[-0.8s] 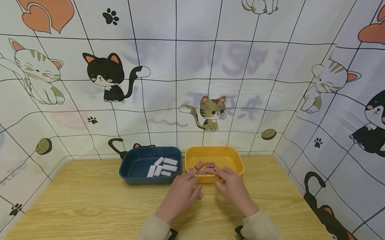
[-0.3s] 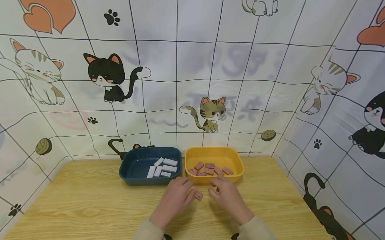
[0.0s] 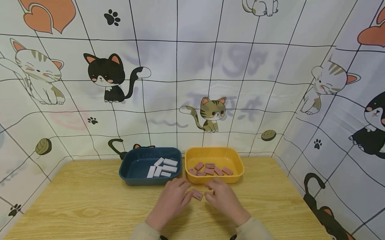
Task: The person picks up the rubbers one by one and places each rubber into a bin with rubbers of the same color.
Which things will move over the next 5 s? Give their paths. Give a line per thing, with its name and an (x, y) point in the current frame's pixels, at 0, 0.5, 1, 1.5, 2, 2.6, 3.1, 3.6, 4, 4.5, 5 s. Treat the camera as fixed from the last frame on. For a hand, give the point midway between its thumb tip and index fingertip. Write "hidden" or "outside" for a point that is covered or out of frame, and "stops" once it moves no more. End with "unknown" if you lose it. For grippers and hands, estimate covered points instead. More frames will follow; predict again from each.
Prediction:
pink rectangular rubber: (197, 195) (197, 195) (197, 195) (197, 195) (195, 195) (196, 192) (199, 187) (200, 180) (201, 175) (201, 169) (200, 164)
left hand: (195, 190) (190, 194) (189, 196) (190, 199) (192, 199) (192, 200) (192, 199) (193, 198) (194, 196) (195, 194) (194, 193)
right hand: (208, 191) (204, 195) (204, 197) (204, 199) (203, 200) (202, 196) (204, 189) (205, 180) (206, 175) (207, 171) (205, 165)

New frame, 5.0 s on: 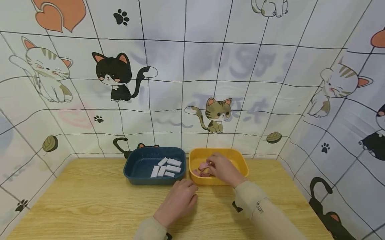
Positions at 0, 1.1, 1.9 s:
pink rectangular rubber: (205, 165) (198, 161) hidden
right hand: (210, 166) (201, 163) (197, 163)

